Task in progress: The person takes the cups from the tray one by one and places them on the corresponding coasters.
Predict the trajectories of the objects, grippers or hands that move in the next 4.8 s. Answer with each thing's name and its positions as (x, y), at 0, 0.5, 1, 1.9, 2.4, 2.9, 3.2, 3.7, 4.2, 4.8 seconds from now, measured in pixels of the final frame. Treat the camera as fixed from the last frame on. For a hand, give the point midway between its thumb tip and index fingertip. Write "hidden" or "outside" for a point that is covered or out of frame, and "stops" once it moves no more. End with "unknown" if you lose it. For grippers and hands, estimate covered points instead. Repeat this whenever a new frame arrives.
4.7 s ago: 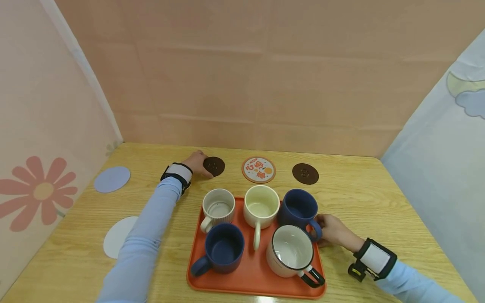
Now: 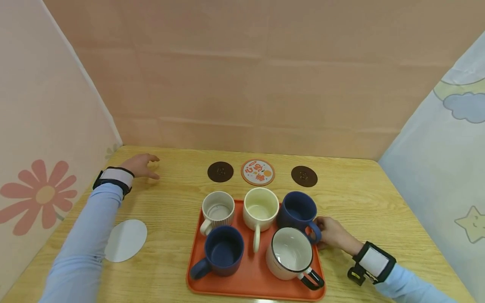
light blue round coaster: (112, 180) (112, 180) (112, 180) (116, 180) (114, 181) (114, 180) (115, 181) (120, 181) (132, 180) (142, 179)
left hand: (160, 169) (145, 164) (131, 163) (117, 171) (113, 179) (114, 183) (115, 184) (121, 182) (135, 182) (147, 182)

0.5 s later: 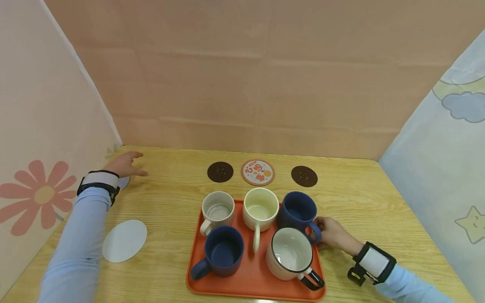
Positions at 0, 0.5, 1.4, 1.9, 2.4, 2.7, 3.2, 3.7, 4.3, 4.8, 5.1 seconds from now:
light blue round coaster: (119, 181) (119, 181) (116, 179) (114, 180) (114, 179) (115, 180) (120, 180) (132, 179) (143, 177) (153, 178) (157, 177)
left hand: (144, 164) (130, 163) (116, 171) (112, 179) (113, 183) (114, 184) (120, 183) (134, 182) (146, 182) (157, 179) (162, 178)

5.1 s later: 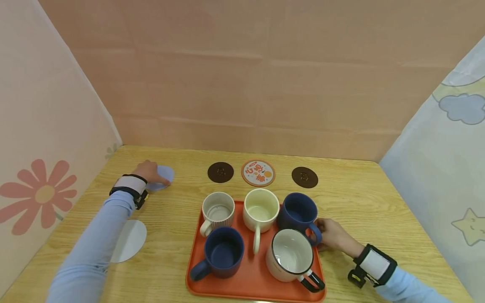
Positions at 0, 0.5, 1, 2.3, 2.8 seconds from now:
light blue round coaster: (159, 178) (167, 176) (173, 174) (188, 170) (188, 170)
left hand: (162, 179) (170, 176) (176, 174) (191, 169) (193, 163)

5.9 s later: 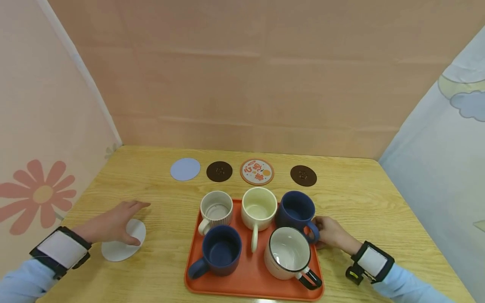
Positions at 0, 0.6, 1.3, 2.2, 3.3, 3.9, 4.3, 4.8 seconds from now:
white round coaster: (124, 240) (125, 239) (127, 235) (140, 221) (148, 202) (150, 194) (151, 191) (152, 186)
left hand: (146, 227) (134, 241) (133, 240) (143, 224) (152, 204) (154, 196) (154, 192) (154, 187)

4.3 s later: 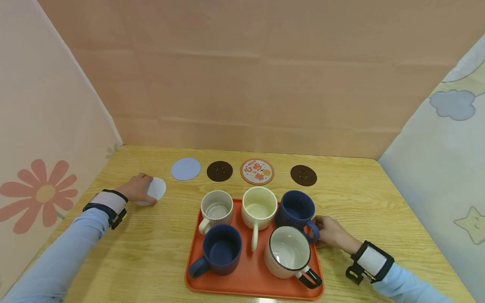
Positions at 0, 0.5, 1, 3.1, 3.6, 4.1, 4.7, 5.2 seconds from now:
white round coaster: (152, 191) (153, 185) (153, 181) (155, 166) stops
left hand: (155, 192) (155, 186) (155, 182) (157, 167) (160, 165) (158, 173) (168, 180) (178, 195)

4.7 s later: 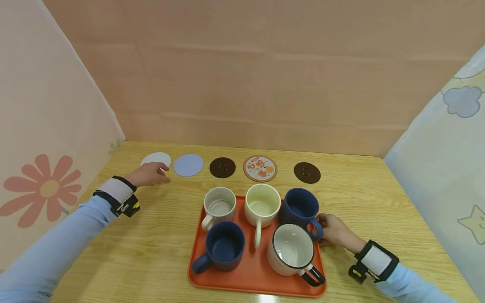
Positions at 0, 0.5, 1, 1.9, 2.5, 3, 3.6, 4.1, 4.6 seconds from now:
left hand: (170, 177) (181, 192) (188, 205) (201, 226) (206, 230) stops

